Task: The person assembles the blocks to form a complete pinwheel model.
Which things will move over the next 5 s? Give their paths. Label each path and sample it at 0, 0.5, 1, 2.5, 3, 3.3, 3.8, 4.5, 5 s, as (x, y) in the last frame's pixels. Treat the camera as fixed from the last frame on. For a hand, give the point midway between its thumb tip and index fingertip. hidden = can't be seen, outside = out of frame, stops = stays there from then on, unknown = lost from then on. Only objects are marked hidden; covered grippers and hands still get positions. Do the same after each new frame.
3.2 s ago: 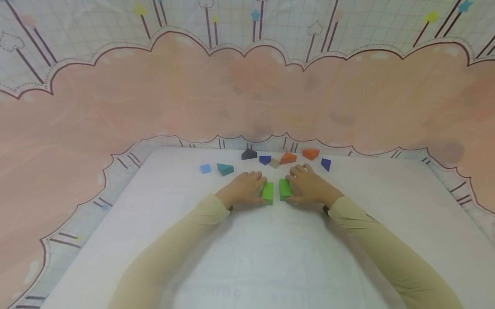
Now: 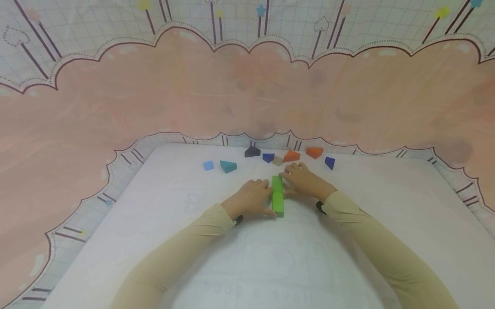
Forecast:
dark blue triangular block: (330, 163) (330, 163) (330, 163) hidden (329, 162) (329, 162) (328, 165) (313, 176) (299, 180)
right hand: (275, 185) (276, 189) (276, 193) (315, 172) (325, 163) (325, 163) (325, 166) (309, 174) (295, 178)

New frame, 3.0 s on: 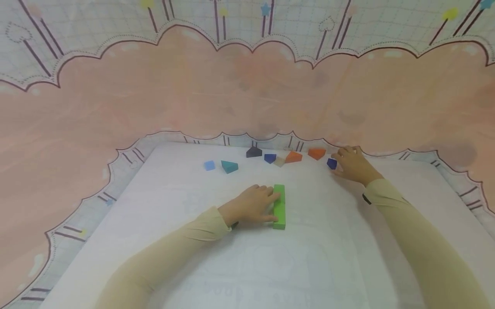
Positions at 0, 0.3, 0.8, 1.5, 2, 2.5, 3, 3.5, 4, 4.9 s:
dark blue triangular block: (332, 163) (331, 164) (331, 167) (315, 177) (301, 181) (287, 182) (285, 181) (280, 181) stops
right hand: (327, 165) (327, 165) (328, 167) (311, 176) (296, 179) (282, 179) (282, 178) (276, 177) (272, 179) (275, 181)

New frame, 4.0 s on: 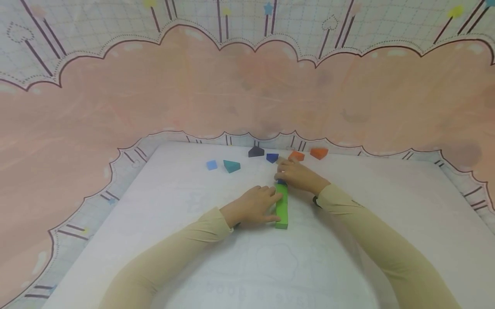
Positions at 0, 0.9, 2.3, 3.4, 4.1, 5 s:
right hand: (274, 179) (277, 181) (275, 185) (275, 185) (294, 158) (292, 155)

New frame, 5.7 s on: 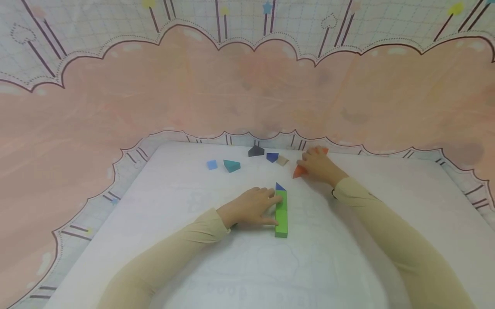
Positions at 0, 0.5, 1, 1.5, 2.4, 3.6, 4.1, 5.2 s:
orange triangular block: (299, 172) (295, 184) (290, 186) (293, 187) (294, 187) (287, 187) stops
right hand: (297, 169) (291, 180) (284, 182) (289, 181) (286, 186) (278, 186) (274, 186) (274, 186)

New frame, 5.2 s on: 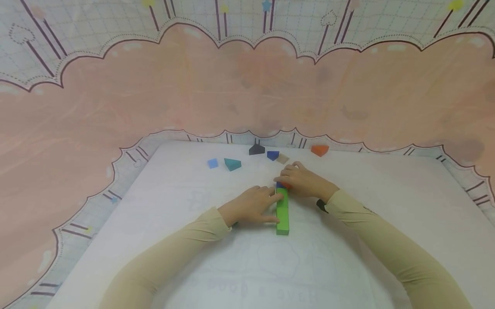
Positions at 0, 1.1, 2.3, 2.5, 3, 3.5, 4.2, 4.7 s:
tan triangular block: (283, 159) (283, 159) (282, 159) (282, 159) (287, 161) (293, 167) stops
right hand: (275, 184) (281, 186) (279, 157) (278, 157) (282, 160) (288, 167) stops

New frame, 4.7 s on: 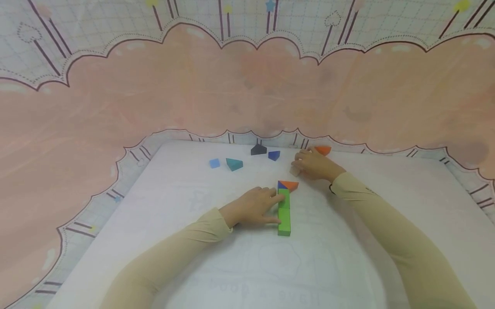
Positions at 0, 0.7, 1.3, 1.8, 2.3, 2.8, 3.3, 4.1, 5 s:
tan triangular block: (295, 170) (301, 173) (289, 176) (284, 178) stops
orange triangular block: (323, 149) (323, 149) (323, 149) (323, 149) (323, 149) (323, 149) (323, 149) (319, 152) (318, 158)
right hand: (292, 170) (297, 171) (287, 174) (279, 179) (281, 179) (281, 176) (311, 154) (319, 150) (317, 157)

